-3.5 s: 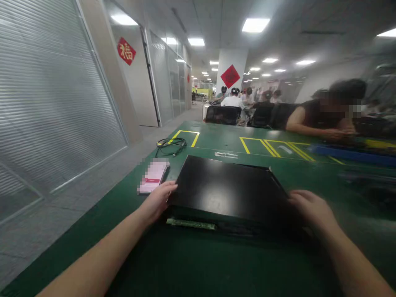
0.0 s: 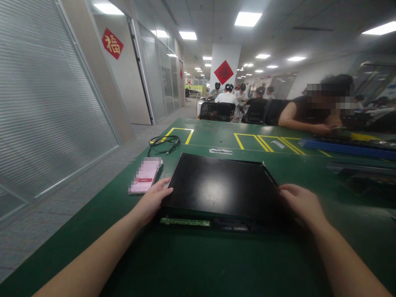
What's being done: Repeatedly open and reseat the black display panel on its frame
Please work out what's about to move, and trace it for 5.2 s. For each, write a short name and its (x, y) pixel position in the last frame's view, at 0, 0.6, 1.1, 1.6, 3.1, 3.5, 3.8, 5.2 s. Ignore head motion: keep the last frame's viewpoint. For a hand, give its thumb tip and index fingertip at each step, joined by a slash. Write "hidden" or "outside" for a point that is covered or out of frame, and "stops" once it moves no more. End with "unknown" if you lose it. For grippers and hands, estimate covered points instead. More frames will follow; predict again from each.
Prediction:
left hand: (176, 190)/(178, 178) (176, 189)/(177, 178) (176, 190)/(177, 177) (177, 190)/(178, 176) (177, 189)/(176, 179) (175, 192)/(175, 186) stops

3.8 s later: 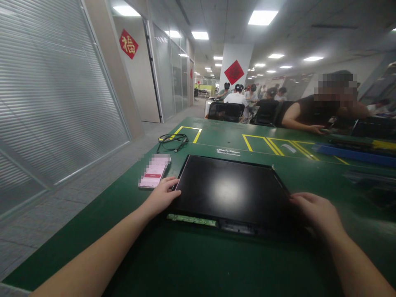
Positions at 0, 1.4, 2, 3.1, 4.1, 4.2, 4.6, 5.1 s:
left hand: (184, 192)/(182, 185) (180, 192)/(184, 185) (181, 193)/(183, 186) (180, 212)/(186, 203) (179, 211)/(187, 208) (179, 210)/(187, 208) (181, 210)/(189, 201) (179, 211)/(188, 199)

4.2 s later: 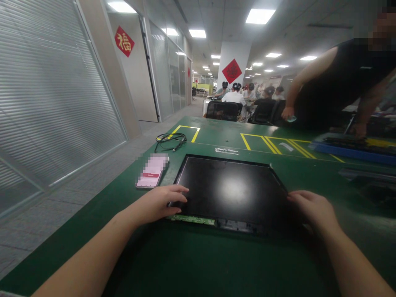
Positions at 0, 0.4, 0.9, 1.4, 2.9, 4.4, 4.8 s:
left hand: (177, 210)/(186, 208) (179, 210)/(187, 200) (178, 211)/(187, 199) (179, 192)/(182, 183) (177, 185)/(178, 174) (179, 182)/(184, 175) (183, 189)/(187, 176)

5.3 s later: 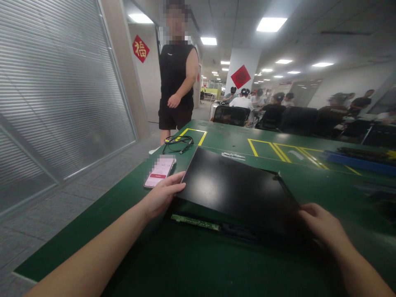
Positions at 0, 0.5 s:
right hand: (299, 209)/(298, 211) (299, 202)/(297, 201)

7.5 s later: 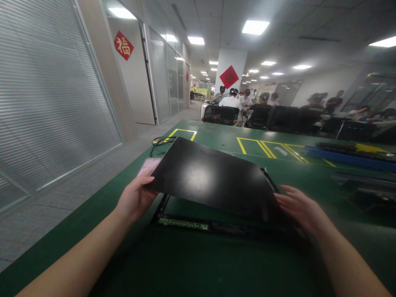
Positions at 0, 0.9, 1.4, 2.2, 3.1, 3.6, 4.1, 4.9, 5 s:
black display panel: (215, 178) (223, 184) (225, 186) stops
left hand: (158, 176)/(166, 161) (171, 185)/(174, 166) (174, 188)/(181, 172) (173, 187)/(179, 172) (177, 187)/(179, 172) (178, 188)/(180, 179) (177, 188)/(180, 175) stops
right hand: (283, 193)/(280, 187) (285, 193)/(290, 194) (285, 195)/(287, 197) (283, 197)/(283, 199) (282, 198)/(281, 201) (282, 198)/(281, 201) (283, 197)/(282, 194) stops

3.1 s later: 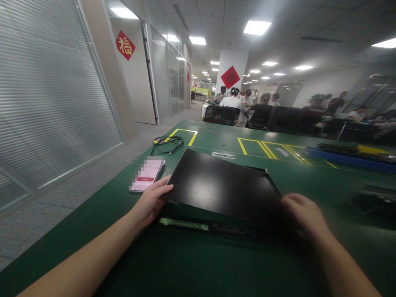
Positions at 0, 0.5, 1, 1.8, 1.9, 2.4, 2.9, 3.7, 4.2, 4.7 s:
black display panel: (226, 186) (226, 187) (227, 188) (228, 188) (228, 188) (228, 191) (227, 194) stops
left hand: (177, 186)/(180, 172) (179, 188)/(181, 179) (178, 187)/(181, 175) (178, 186)/(181, 172) (178, 186)/(181, 173) (176, 190)/(176, 180) (175, 195)/(177, 188) (176, 198)/(177, 192) (175, 199)/(177, 194) (175, 202)/(177, 190)

